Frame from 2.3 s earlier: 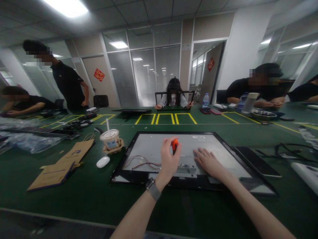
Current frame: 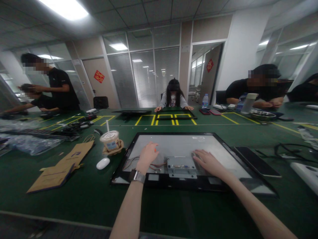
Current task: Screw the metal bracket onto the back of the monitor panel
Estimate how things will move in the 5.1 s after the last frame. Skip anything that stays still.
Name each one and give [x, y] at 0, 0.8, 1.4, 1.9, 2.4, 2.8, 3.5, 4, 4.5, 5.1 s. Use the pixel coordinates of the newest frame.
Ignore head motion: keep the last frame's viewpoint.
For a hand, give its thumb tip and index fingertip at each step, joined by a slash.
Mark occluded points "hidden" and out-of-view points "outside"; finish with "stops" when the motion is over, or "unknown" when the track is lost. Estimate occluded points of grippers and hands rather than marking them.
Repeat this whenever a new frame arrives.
left hand: [157, 151]/[158, 146] [171, 172]/[177, 157] [170, 164]/[177, 154] [170, 163]/[178, 155] [170, 164]/[175, 151] [171, 168]/[176, 153] [170, 172]/[178, 157] [170, 173]/[177, 158] [173, 173]/[175, 156] [174, 171]/[179, 159]
right hand: [195, 157]/[192, 152] [194, 171]/[187, 158] [192, 164]/[186, 153] [191, 163]/[185, 152] [190, 164]/[185, 152] [194, 169]/[188, 153] [196, 171]/[187, 156] [195, 172]/[187, 157] [193, 172]/[185, 157] [191, 172]/[184, 159]

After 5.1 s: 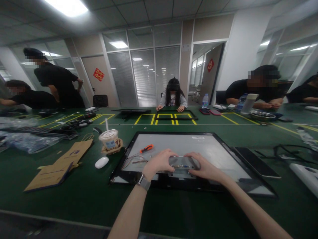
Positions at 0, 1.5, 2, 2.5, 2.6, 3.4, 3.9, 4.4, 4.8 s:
orange-handled screwdriver: [147, 149] [153, 142] [195, 152] [213, 149] [208, 149] [201, 153] [198, 154] [188, 152] [194, 152]
left hand: [173, 171]/[178, 159] [149, 145]/[153, 140] [191, 157]/[194, 149] [164, 151]/[165, 147] stops
right hand: [191, 171]/[183, 159] [192, 162]/[185, 156] [191, 153]/[188, 151] [215, 142]/[217, 137] [214, 143]/[217, 139] [204, 146]/[205, 139] [199, 152]/[201, 143] [187, 147]/[184, 143] [195, 146]/[194, 141]

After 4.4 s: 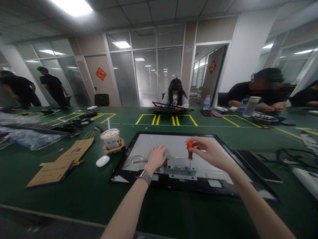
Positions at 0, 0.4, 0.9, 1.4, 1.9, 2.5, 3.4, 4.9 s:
orange-handled screwdriver: [190, 153] [196, 153] [195, 157] [194, 155] [197, 156] [197, 155] [195, 154] [194, 154]
right hand: [188, 148]/[185, 144] [197, 148]/[196, 142] [199, 151]/[192, 147] [200, 146]/[194, 146] [195, 146]/[195, 146] [196, 146]/[194, 145] [199, 142]/[196, 146] [198, 143]/[194, 143]

